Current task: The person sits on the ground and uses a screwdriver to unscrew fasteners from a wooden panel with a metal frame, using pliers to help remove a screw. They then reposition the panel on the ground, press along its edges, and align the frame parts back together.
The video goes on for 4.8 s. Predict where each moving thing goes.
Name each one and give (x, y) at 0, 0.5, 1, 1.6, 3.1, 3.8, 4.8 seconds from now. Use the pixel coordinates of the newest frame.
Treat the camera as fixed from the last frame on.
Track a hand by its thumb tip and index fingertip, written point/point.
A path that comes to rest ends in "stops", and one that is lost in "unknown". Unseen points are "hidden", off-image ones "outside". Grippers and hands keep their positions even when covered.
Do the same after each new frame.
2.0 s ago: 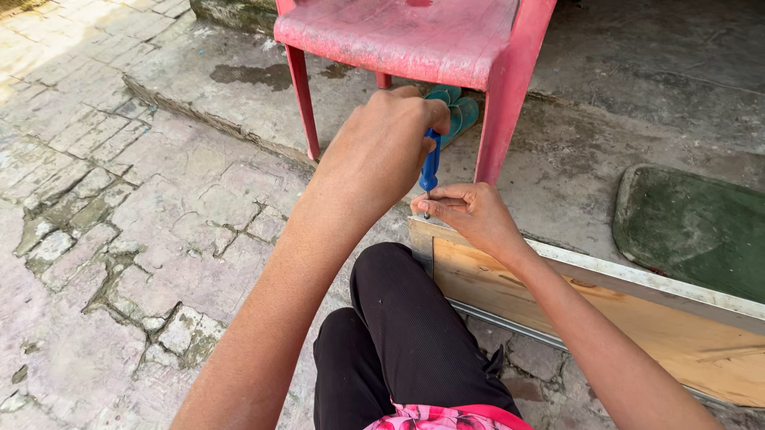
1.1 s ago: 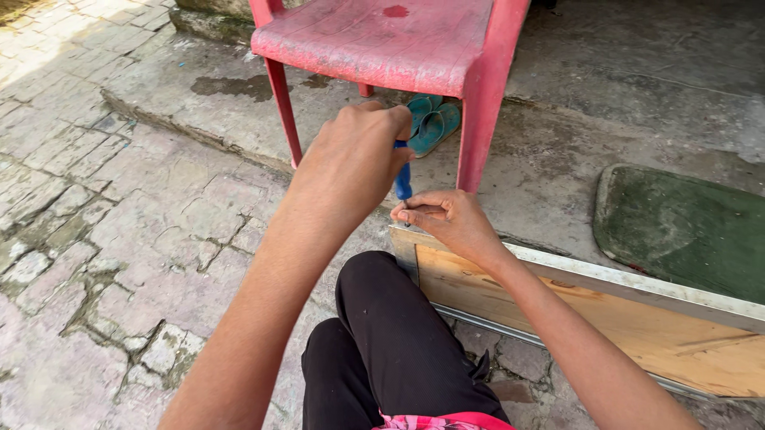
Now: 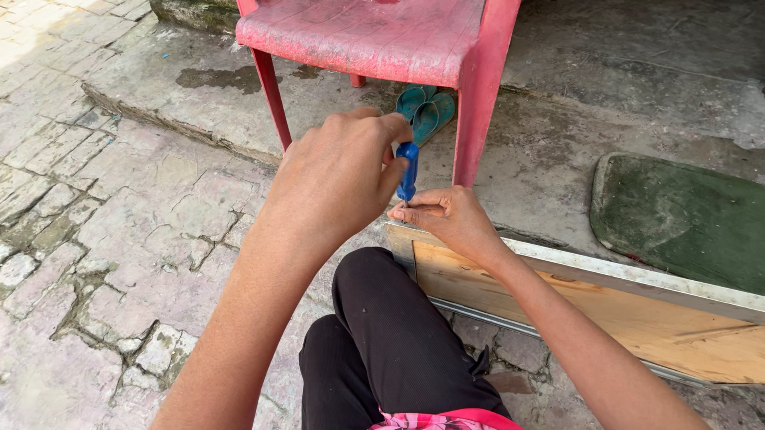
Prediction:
blue-handled screwdriver: (408, 179) (405, 182) (398, 177) (403, 181) (318, 185) (360, 223) (348, 205)
metal-framed wooden panel: (598, 313) (598, 313) (598, 313) (598, 313) (550, 300) (517, 258) (524, 266)
left hand: (398, 160)/(400, 142) (421, 162)/(400, 140) (389, 164)/(408, 145) (390, 170)/(409, 153) (305, 145)/(312, 161) (381, 235)/(378, 224) (371, 225)/(370, 202)
right hand: (399, 215)/(396, 212) (397, 216)/(399, 213) (395, 218)/(398, 212) (397, 222)/(399, 215) (400, 253)/(424, 240) (397, 248)/(412, 236) (399, 242)/(417, 231)

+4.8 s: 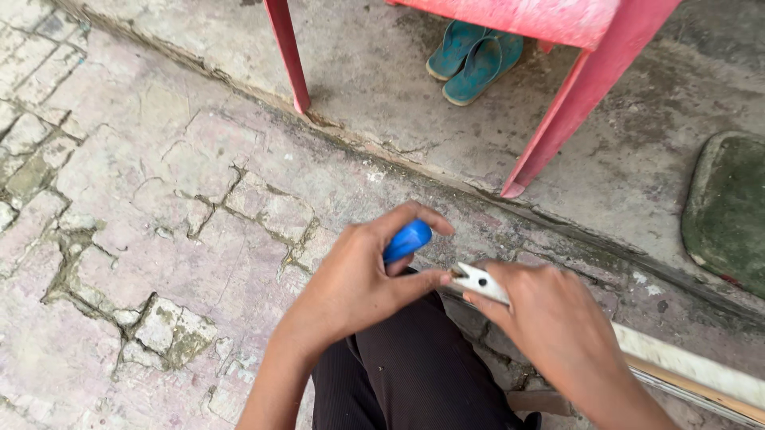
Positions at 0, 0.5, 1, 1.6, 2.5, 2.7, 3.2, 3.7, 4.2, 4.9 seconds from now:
blue-handled screwdriver: (397, 248) (421, 281) (420, 286) (421, 282) (419, 275) (422, 274) (425, 289) (440, 275) (434, 283) (431, 280)
metal-framed wooden panel: (657, 376) outside outside outside outside outside outside outside (693, 403) (652, 360)
left hand: (431, 289)/(429, 243) (459, 308)/(443, 277) (461, 314)/(447, 282) (461, 309)/(449, 275) (462, 305)/(443, 270) (463, 304)/(446, 272) (471, 315)/(443, 285) (361, 168)/(441, 246) (391, 251)/(441, 312) (411, 263)/(449, 321)
right hand: (464, 301)/(488, 280) (471, 316)/(510, 292) (474, 319)/(514, 290) (493, 333)/(484, 268) (490, 323)/(505, 274) (490, 320)/(503, 269) (473, 320)/(512, 288) (471, 321)/(511, 293) (471, 318)/(493, 289) (495, 320)/(497, 303)

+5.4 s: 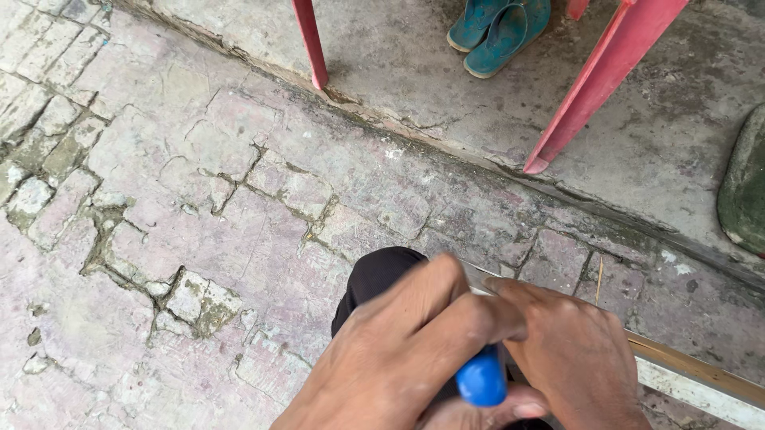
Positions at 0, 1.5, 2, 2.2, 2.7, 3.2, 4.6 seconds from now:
blue-handled screwdriver: (480, 370) outside outside outside outside (533, 317) (569, 324)
metal-framed wooden panel: (687, 376) outside outside outside outside outside outside
left hand: (539, 411)/(504, 331) outside outside outside outside (580, 350)/(524, 296) (704, 288)/(614, 211)
right hand: (501, 320)/(498, 285) (491, 349)/(532, 348) (493, 375)/(493, 343) (495, 370)/(498, 349) (511, 365)/(535, 367) (478, 321)/(518, 273) (514, 273)/(503, 255)

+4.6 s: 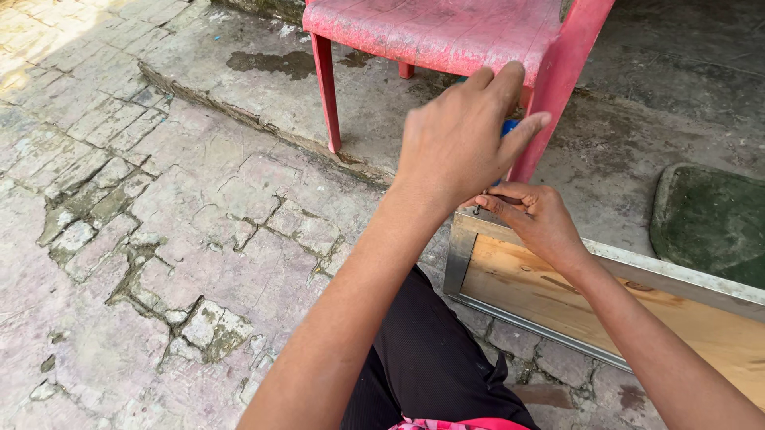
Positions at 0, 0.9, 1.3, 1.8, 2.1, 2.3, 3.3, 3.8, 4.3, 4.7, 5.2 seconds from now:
blue-handled screwdriver: (498, 161) (495, 167) (494, 164) (503, 159) (497, 167) (499, 162) (504, 163) (499, 153) (505, 162) (511, 146) (513, 150)
left hand: (541, 120)/(507, 99) (528, 126)/(498, 113) (502, 120)/(507, 110) (505, 153)/(512, 158) (529, 135)/(518, 104) (509, 129)/(517, 123) (533, 137)/(522, 96) (522, 130)/(518, 94) (532, 139)/(526, 93) (511, 156)/(528, 129) (516, 132)/(541, 133)

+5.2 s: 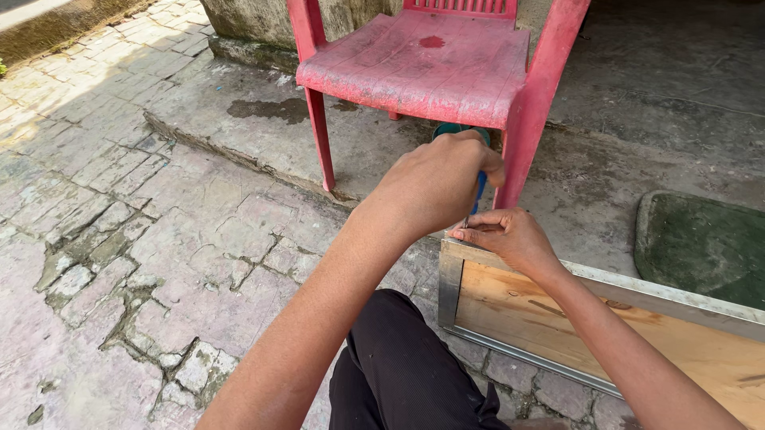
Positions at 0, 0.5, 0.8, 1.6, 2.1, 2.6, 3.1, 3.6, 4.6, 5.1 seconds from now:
blue-handled screwdriver: (478, 191) (480, 186) (472, 205) (471, 211) (469, 207) (468, 203) (418, 188) (418, 244) (443, 239) (433, 240)
metal-framed wooden panel: (631, 344) (631, 344) (631, 344) (631, 344) (631, 344) (631, 344) (649, 346) (646, 344) (664, 340) (693, 345)
left hand: (479, 175)/(501, 175) (489, 183)/(502, 167) (482, 185)/(485, 150) (497, 177)/(462, 171) (502, 193)/(502, 203) (481, 147)/(479, 194) (436, 135)/(430, 173) (429, 253)/(437, 250) (464, 240)/(463, 230) (468, 238)/(465, 230)
right hand: (458, 234)/(458, 231) (458, 237)/(458, 234) (458, 236)/(457, 232) (458, 239)/(458, 234) (461, 244)/(464, 233) (457, 248)/(462, 240) (454, 277)/(477, 253) (464, 279)/(465, 243) (459, 269)/(469, 239) (581, 307)/(577, 243)

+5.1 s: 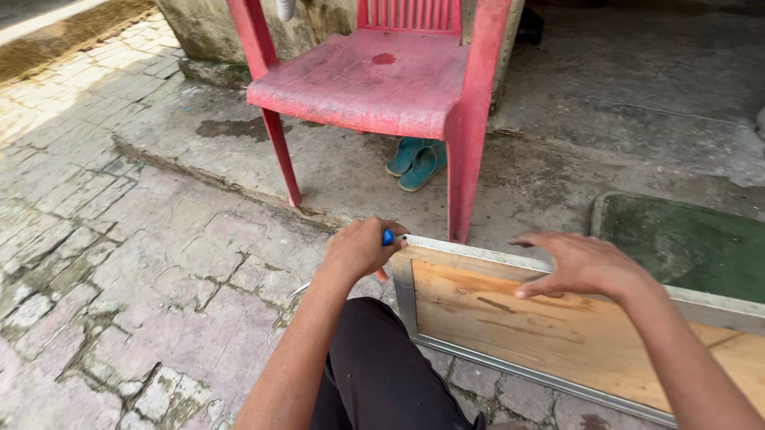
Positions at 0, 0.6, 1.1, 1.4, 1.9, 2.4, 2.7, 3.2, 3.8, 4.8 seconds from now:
blue-handled screwdriver: (373, 245) (379, 239) (478, 213) (470, 216) (471, 214) (467, 216) (466, 216) (462, 214) (449, 216) hidden
metal-framed wooden panel: (592, 328) (614, 339) (598, 319) (595, 319) (576, 315) (565, 323) (571, 323) (632, 360) (663, 385) (608, 387)
left hand: (405, 240)/(405, 233) (411, 238)/(412, 220) (497, 206)/(488, 204) (486, 215)/(478, 213) (481, 214)/(476, 211) (478, 217)/(469, 213) (479, 220)/(468, 216) (481, 221)/(471, 219) (469, 230)/(458, 227) (623, 253)/(587, 256)
right hand: (513, 301)/(512, 240) (548, 301)/(560, 266) (545, 295)/(557, 271) (542, 292)/(555, 274) (541, 290)/(552, 270) (538, 293)/(555, 266) (536, 295)/(551, 270) (575, 321)/(572, 262) (602, 320)/(602, 273) (594, 317)/(623, 293)

